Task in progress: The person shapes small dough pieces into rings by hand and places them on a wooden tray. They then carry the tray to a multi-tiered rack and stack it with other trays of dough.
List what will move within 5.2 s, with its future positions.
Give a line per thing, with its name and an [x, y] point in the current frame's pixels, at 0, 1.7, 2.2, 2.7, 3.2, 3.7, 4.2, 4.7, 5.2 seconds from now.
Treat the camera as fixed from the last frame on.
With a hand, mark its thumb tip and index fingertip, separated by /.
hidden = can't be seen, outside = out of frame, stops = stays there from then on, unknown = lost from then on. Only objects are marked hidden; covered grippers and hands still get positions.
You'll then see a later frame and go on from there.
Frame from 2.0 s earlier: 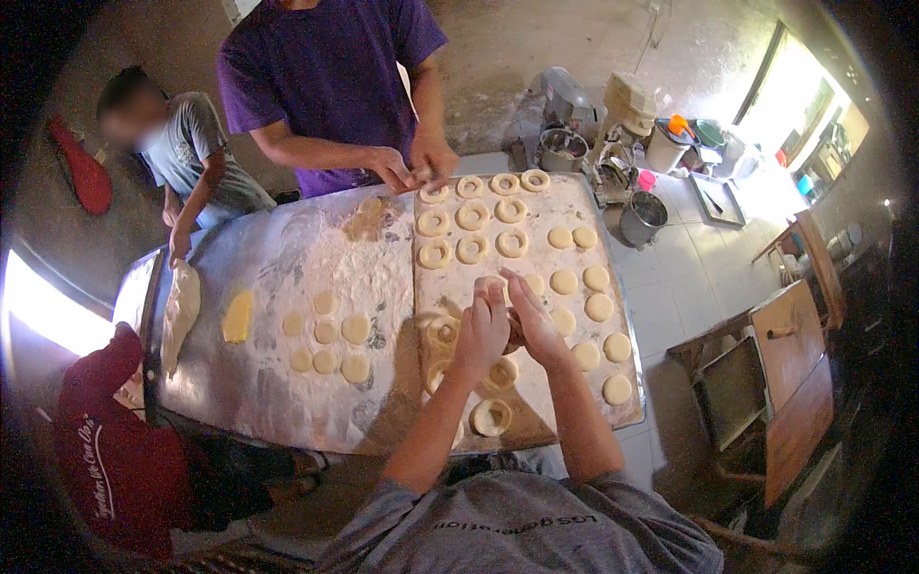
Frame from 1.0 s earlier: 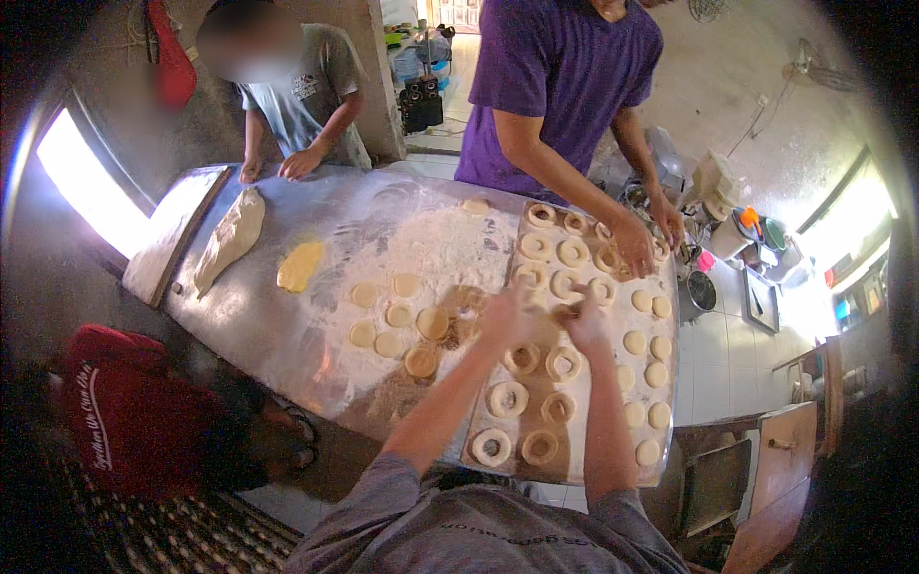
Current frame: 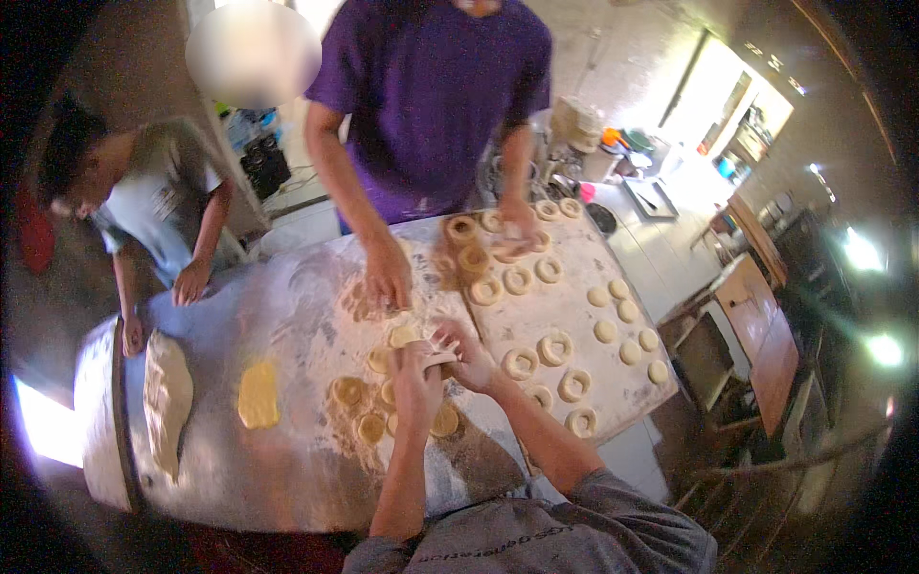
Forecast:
small dough piece: [439, 354] [621, 411] stops
small dough piece: [629, 352] [629, 352] [629, 352] [557, 350] [446, 352] [431, 366] [482, 378] [590, 365] [639, 359]
small dough piece: [606, 331] [606, 331] [606, 331] [504, 354] [482, 375] [458, 396] stops
left hand: [427, 359]/[422, 338] [601, 405]/[584, 372] [609, 368]/[593, 343] [523, 356]/[507, 338] [447, 372]/[434, 361] [429, 375]/[419, 357] [454, 364]/[460, 359] [570, 354]/[569, 352] [628, 339]/[617, 333]
right hand: [441, 350]/[437, 321] [615, 405]/[625, 371] [627, 371]/[632, 357] [555, 349]/[551, 332] [456, 350]/[456, 335] [438, 367]/[434, 320] [489, 342]/[475, 317] [594, 346]/[570, 327] [647, 337]/[623, 318]

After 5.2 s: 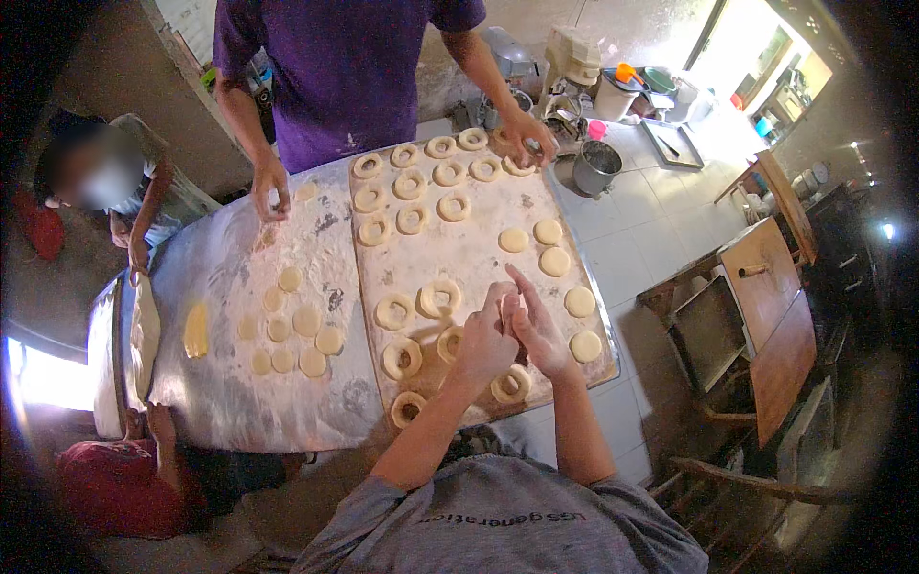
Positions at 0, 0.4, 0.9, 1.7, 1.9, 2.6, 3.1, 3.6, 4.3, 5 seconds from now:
small dough piece: [584, 346] [584, 346] [584, 345] [320, 259] [291, 283] [241, 322] [333, 316] [452, 298] [492, 292] [487, 294]
small dough piece: [513, 241] [513, 241] [511, 232] [271, 295] hidden hidden hidden hidden hidden hidden
left hand: [514, 298]/[509, 287] [496, 332]/[476, 278] [518, 244]/[503, 226] [299, 296]/[290, 290] [298, 295]/[294, 295] [245, 315]/[239, 298] [324, 302]/[333, 297] [443, 277]/[450, 282] [475, 257]/[449, 237] [567, 266]/[556, 256]
right hand: [529, 299]/[518, 269] [513, 333]/[530, 290] [579, 346]/[595, 336] [329, 263]/[331, 248] [316, 277]/[318, 262] [260, 303]/[255, 285] [348, 280]/[338, 271] [458, 284]/[455, 257] [496, 256]/[524, 225] [578, 300]/[586, 289]

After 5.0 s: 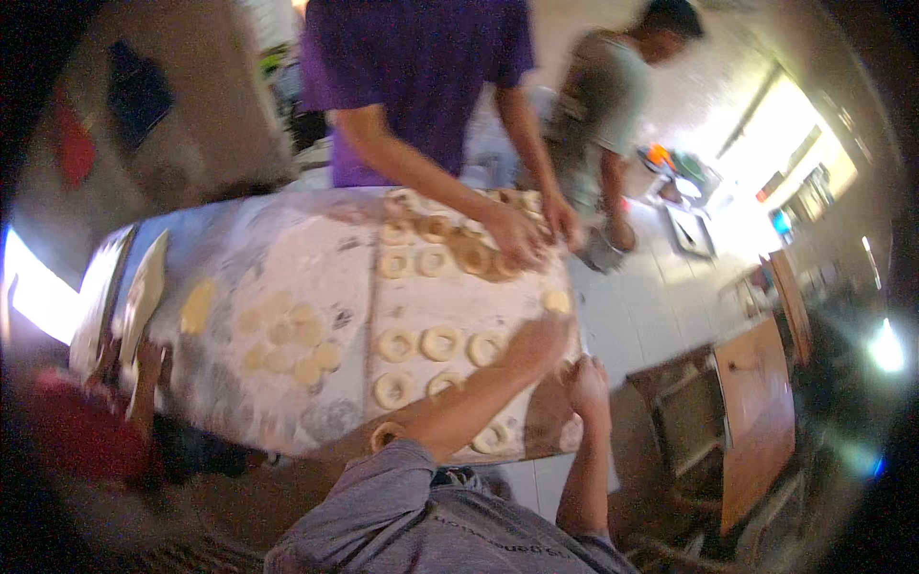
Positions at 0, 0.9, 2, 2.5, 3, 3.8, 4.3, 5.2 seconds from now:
small dough piece: [570, 370] [307, 296] [397, 349] [539, 392] [533, 432] stops
small dough piece: [326, 356] [326, 356] [326, 356] [326, 356] [326, 356] [330, 352] [288, 352] [382, 374]
left hand: [570, 340]/[562, 329] [303, 302]/[300, 297] [385, 333]/[395, 336] [544, 382]/[535, 371] [546, 401]/[532, 366] [327, 384]/[315, 371] [308, 364]/[305, 351] [361, 341]/[377, 345]
right hand: [573, 373]/[583, 364] [331, 302]/[337, 291] [401, 335]/[403, 312] [574, 385]/[552, 365] [551, 414]/[572, 399] [347, 348]/[349, 334] [321, 352]/[326, 324] [410, 343]/[396, 329]

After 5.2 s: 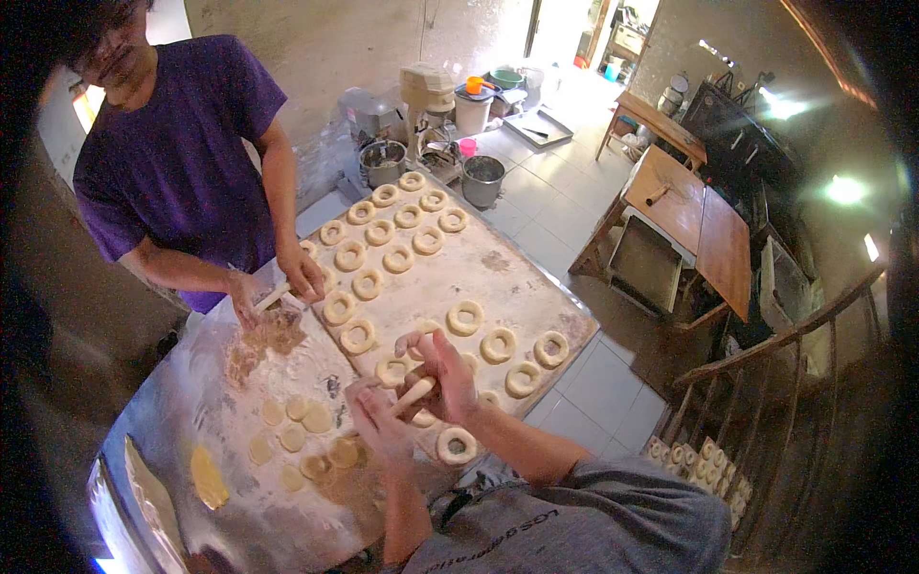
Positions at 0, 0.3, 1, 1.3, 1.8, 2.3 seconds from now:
small dough piece: [415, 392] [520, 337] [573, 318] [577, 313] [550, 350] [546, 346]
left hand: [370, 387]/[382, 381] [489, 326]/[492, 325] [555, 293]/[530, 278] [563, 328]/[547, 290] [515, 337]/[498, 312] [348, 480]/[331, 472]
right hand: [410, 354]/[386, 355] [534, 312]/[498, 313] [574, 294]/[581, 282] [566, 324]/[581, 291] [530, 322]/[529, 298] [344, 458]/[338, 440]

